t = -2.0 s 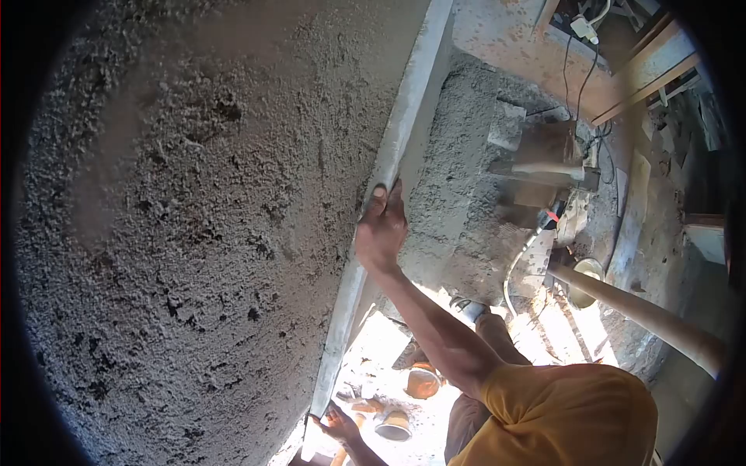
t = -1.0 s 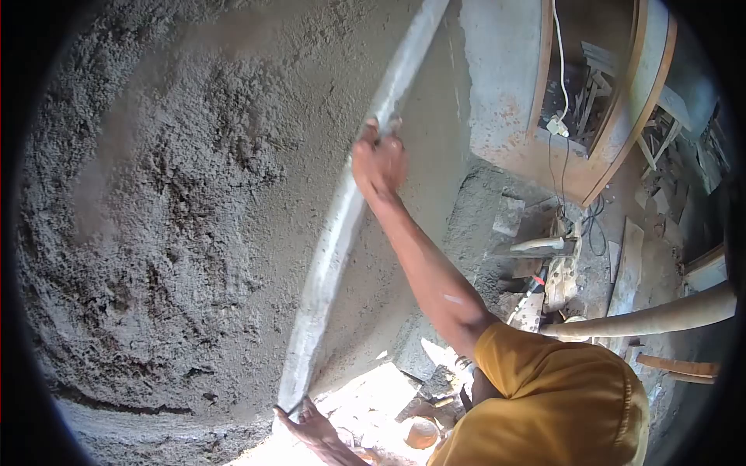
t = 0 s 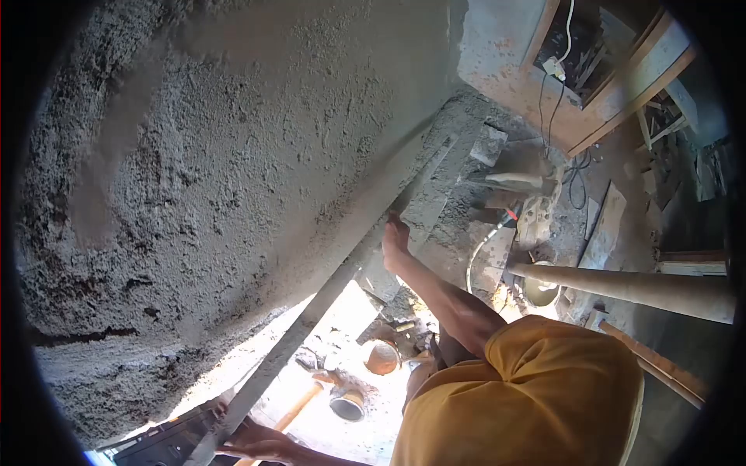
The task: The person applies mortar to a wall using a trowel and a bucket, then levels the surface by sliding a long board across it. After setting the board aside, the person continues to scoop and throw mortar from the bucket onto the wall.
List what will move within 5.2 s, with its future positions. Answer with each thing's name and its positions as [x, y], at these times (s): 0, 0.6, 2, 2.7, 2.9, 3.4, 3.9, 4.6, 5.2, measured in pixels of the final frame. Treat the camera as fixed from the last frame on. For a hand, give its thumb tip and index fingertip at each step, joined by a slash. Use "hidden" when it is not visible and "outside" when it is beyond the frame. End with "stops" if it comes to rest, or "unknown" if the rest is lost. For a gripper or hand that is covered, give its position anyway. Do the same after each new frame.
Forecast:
long straight screed board: [332, 289] [265, 451] [191, 370] [287, 406] stops
mortar-stained orange bucket: [381, 355] [381, 355] [381, 355] [381, 355] [381, 355] [378, 358] [377, 351] [392, 253] [435, 176]
pointed steel trowel: hidden hidden hidden [373, 345] [373, 345] [391, 334] [432, 279] [501, 270] [496, 176]
right hand: [389, 209]/[382, 215] [315, 378]/[301, 393] [425, 345]/[429, 338] [433, 331]/[439, 326] [410, 336]/[412, 332] [407, 340]/[407, 336] [445, 293]/[449, 287] [504, 292]/[506, 286] [494, 193]/[496, 191]

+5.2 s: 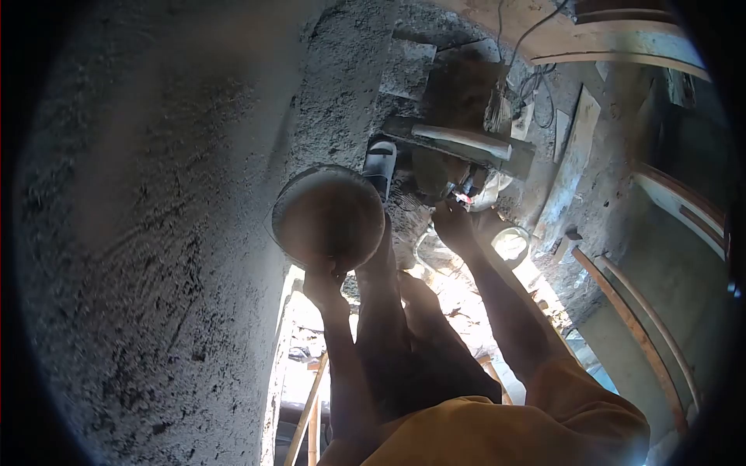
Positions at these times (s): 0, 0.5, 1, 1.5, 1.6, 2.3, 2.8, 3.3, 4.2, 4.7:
mortar-stained orange bucket: [329, 219] [339, 179] [340, 176] [338, 119] [338, 119] [332, 128] [332, 127] [332, 129] [337, 145] [337, 152]
pointed steel trowel: [435, 178] [394, 115] [375, 94] [352, 40] [348, 34] [376, 9] outside [351, 28] [336, 51] [359, 26]
left hand: [333, 265]/[330, 262] [342, 214]/[340, 211] [342, 204]/[341, 202] [343, 139]/[343, 140] [343, 139]/[342, 142] [332, 145]/[327, 156] [333, 145]/[326, 150] [334, 144]/[327, 154] [341, 164]/[338, 165] [342, 172]/[341, 170]
right hand: [436, 213]/[438, 204] [404, 138]/[408, 131] [383, 113]/[385, 117] [352, 57]/[354, 57] [345, 50]/[346, 49] [381, 31]/[386, 32] [382, 11]/outside [371, 49]/[369, 42] [352, 68]/[354, 69] [372, 48]/[369, 40]

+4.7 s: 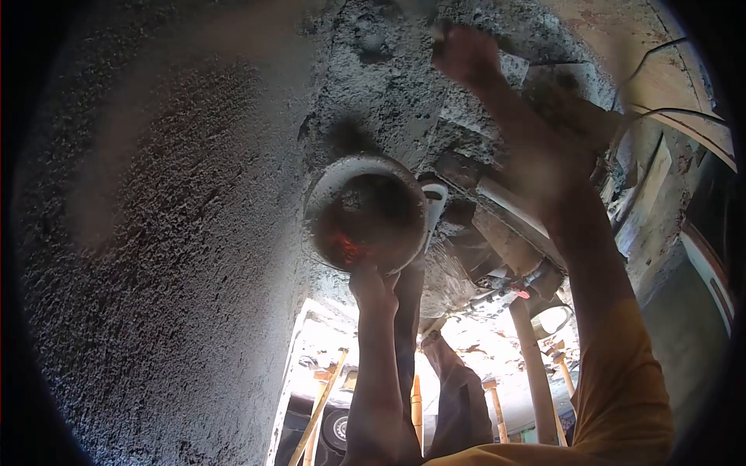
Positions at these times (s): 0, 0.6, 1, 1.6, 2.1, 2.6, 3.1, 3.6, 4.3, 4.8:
pointed steel trowel: [422, 14] [420, 50] [359, 82] [369, 154] [380, 79] [362, 107] [357, 177] [369, 110] [361, 125] [358, 209]
left hand: [371, 258]/[371, 246] [371, 256]/[368, 247] [372, 257]/[370, 248] [369, 266]/[367, 255] [390, 270]/[379, 257] [376, 264]/[376, 256] [376, 263]/[377, 255] [390, 276]/[380, 260] [368, 263]/[369, 256] [368, 267]/[368, 259]
right hand: [440, 55]/[436, 39] [437, 98]/[437, 100] [381, 107]/[384, 110] [433, 174]/[429, 153] [420, 114]/[420, 107] [386, 142]/[388, 137] [415, 179]/[407, 161] [404, 143]/[403, 128] [379, 144]/[383, 139] [414, 218]/[408, 202]

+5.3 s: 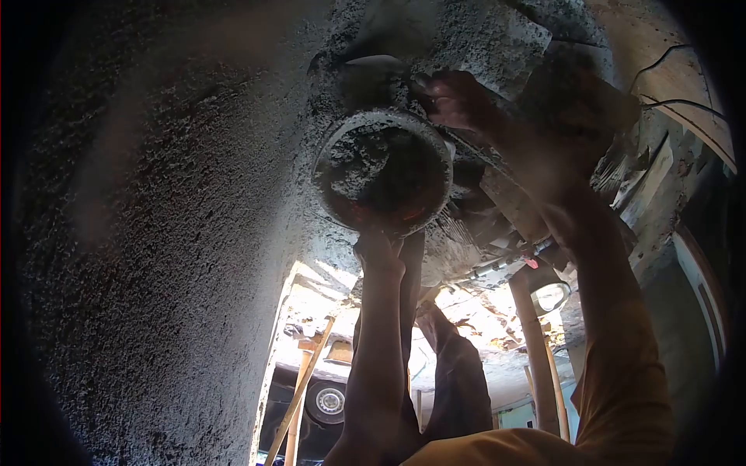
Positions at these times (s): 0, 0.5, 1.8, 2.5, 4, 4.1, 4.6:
mortar-stained orange bucket: [384, 174] [383, 172] [380, 180] [377, 177] [353, 342] [348, 346] [349, 387]
pointed steel trowel: [382, 66] [370, 66] [458, 150] [542, 370] [546, 403] [547, 399] [524, 413]
left hand: [377, 224]/[376, 219] [372, 217]/[378, 219] [372, 213]/[373, 208] [348, 199]/[355, 203] [332, 349]/[344, 350] [330, 355]/[343, 350] [335, 399]/[342, 397]
right hand: [427, 97]/[424, 84] [402, 92]/[399, 79] [482, 234]/[492, 234] [530, 415]/[535, 408] [529, 430]/[532, 430] [529, 427]/[533, 426] [518, 430]/[524, 430]

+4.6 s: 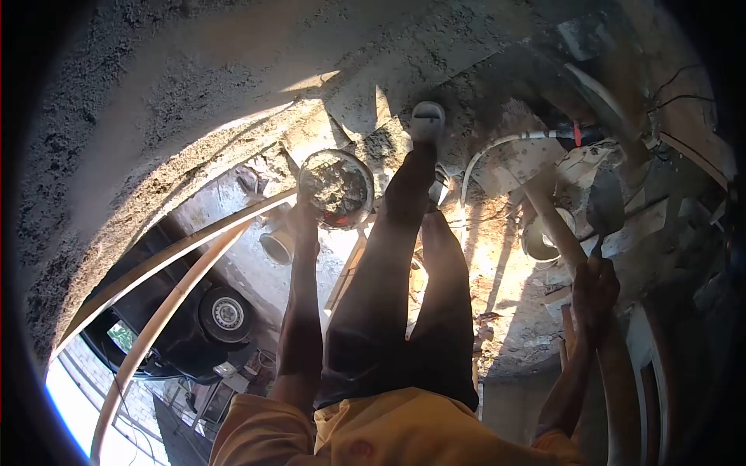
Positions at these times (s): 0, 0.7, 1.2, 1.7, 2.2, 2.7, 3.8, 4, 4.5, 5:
mortar-stained orange bucket: [336, 189] [323, 173] [343, 112] [352, 110] [366, 104] [366, 104] [364, 90] [375, 85] [428, 52] [431, 46]
pointed steel trowel: [605, 210] [591, 214] [593, 215] [514, 160] [510, 47] [527, 36] [500, 104] [507, 128] [524, 70] [492, 11]
left hand: [306, 197]/[314, 202] [300, 181]/[312, 194] [331, 118]/[344, 129] [334, 125]/[345, 132] [332, 126]/[340, 137] [335, 125]/[345, 135] [341, 92]/[353, 103] [349, 84]/[359, 94] [402, 53]/[410, 67] [401, 51]/[411, 61]
right hand: [586, 265]/[593, 267] [577, 274]/[581, 269] [575, 266]/[589, 266] [516, 200]/[521, 196] [514, 73]/[523, 65] [547, 48]/[536, 35] [518, 134]/[520, 117] [519, 163]/[526, 150] [527, 100]/[529, 99] [484, 19]/[489, 21]

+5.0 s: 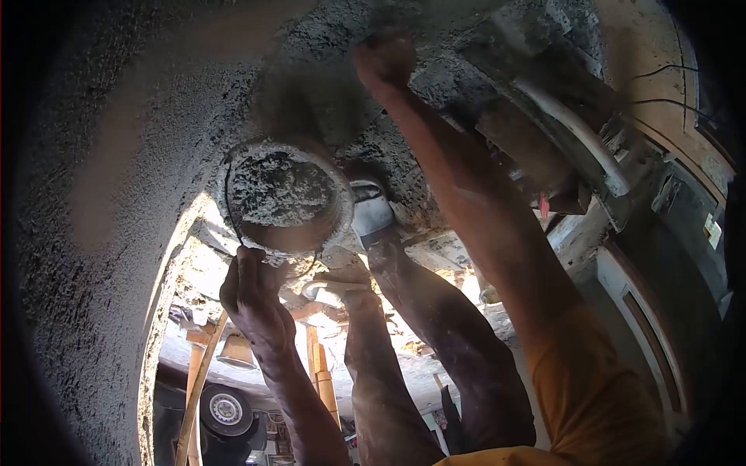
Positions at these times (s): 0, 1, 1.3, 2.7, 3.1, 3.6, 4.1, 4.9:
pointed steel trowel: [382, 21] [302, 253] [453, 18] [348, 63] [390, 55] [387, 75] [367, 94] [322, 142]
left hand: [242, 254]/[268, 261] [227, 247]/[238, 228] [230, 243]/[239, 228] [233, 240]/[239, 224] [233, 241]/[239, 225] [231, 243]/[240, 228] [233, 242]/[238, 228] [229, 253]/[241, 246]
right hand: [370, 43]/[380, 41] [343, 276]/[337, 280] [475, 62]/[479, 53] [387, 109]/[396, 86] [389, 92]/[399, 72] [431, 111]/[441, 90] [322, 40]/[335, 17] [376, 199]/[385, 174]

